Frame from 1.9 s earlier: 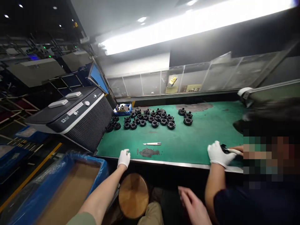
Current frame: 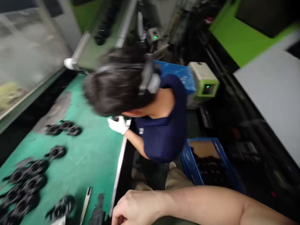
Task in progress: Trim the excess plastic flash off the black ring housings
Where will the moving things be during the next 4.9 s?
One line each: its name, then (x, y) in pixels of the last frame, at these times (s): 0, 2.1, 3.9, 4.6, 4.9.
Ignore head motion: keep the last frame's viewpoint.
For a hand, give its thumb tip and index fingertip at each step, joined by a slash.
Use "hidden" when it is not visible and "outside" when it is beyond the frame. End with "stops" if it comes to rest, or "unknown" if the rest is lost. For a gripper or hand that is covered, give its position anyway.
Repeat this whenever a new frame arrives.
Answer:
black ring housing: (57, 152) (57, 152) (57, 152) (63, 146) (64, 150)
left hand: (88, 189)/(84, 184) (197, 164)/(198, 163) outside outside (43, 185)/(36, 187)
right hand: outside (203, 149)/(204, 147) (126, 190)/(124, 184) (67, 145)/(65, 139) (70, 153)/(68, 147)

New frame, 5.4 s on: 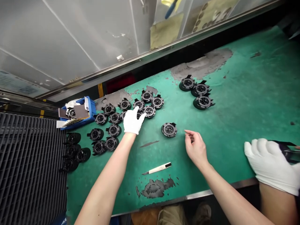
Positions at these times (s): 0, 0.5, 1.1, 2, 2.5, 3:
black ring housing: (169, 130) (169, 130) (169, 130) (164, 117) (170, 173) (178, 187)
black ring housing: (158, 102) (158, 102) (158, 102) (160, 104) (171, 154) (178, 164)
black ring housing: (139, 105) (139, 105) (139, 105) (132, 105) (133, 105) (134, 107)
left hand: (143, 114)/(137, 109) (142, 113)/(138, 113) (140, 114)/(139, 112) (139, 113)/(146, 104) (140, 110)/(139, 104) (139, 113)/(139, 112)
right hand: (180, 137)/(184, 131) (179, 139)/(182, 134) (177, 142)/(179, 137) (159, 113)/(160, 107) (167, 166)/(169, 158) (172, 176)/(174, 168)

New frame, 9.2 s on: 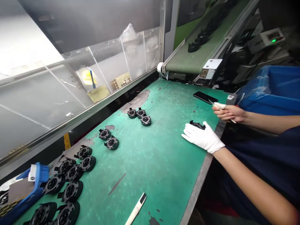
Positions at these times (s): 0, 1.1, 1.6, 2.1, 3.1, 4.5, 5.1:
white-handled trimming knife: (135, 211) (135, 211) (132, 202) (130, 195) outside outside outside
black ring housing: (43, 214) outside (55, 214) outside outside hidden outside

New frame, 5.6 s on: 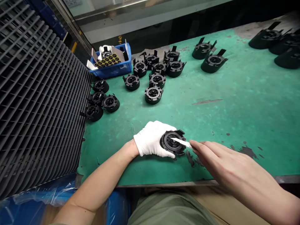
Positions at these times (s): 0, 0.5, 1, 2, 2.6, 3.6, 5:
right hand: (214, 156)/(189, 145) (198, 146)/(188, 141) (201, 140)/(186, 136) (212, 153)/(189, 137) (214, 156)/(183, 140) (211, 141)/(185, 135) (215, 153)/(185, 140)

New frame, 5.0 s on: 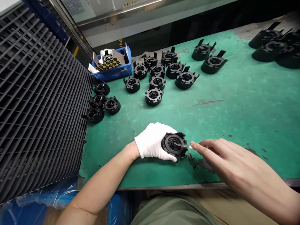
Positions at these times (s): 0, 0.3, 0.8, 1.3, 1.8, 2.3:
white-handled trimming knife: (190, 148) (190, 147) (194, 145) (200, 143) (192, 138) (189, 137)
left hand: (182, 165)/(177, 141) (181, 164)/(177, 140) (182, 165)/(178, 140) (174, 137)/(174, 123) (181, 170)/(180, 135) (184, 170)/(178, 143)
right hand: (217, 155)/(186, 142) (212, 155)/(187, 145) (208, 152)/(192, 137) (202, 145)/(192, 138) (204, 142)/(187, 137) (201, 137)/(182, 135)

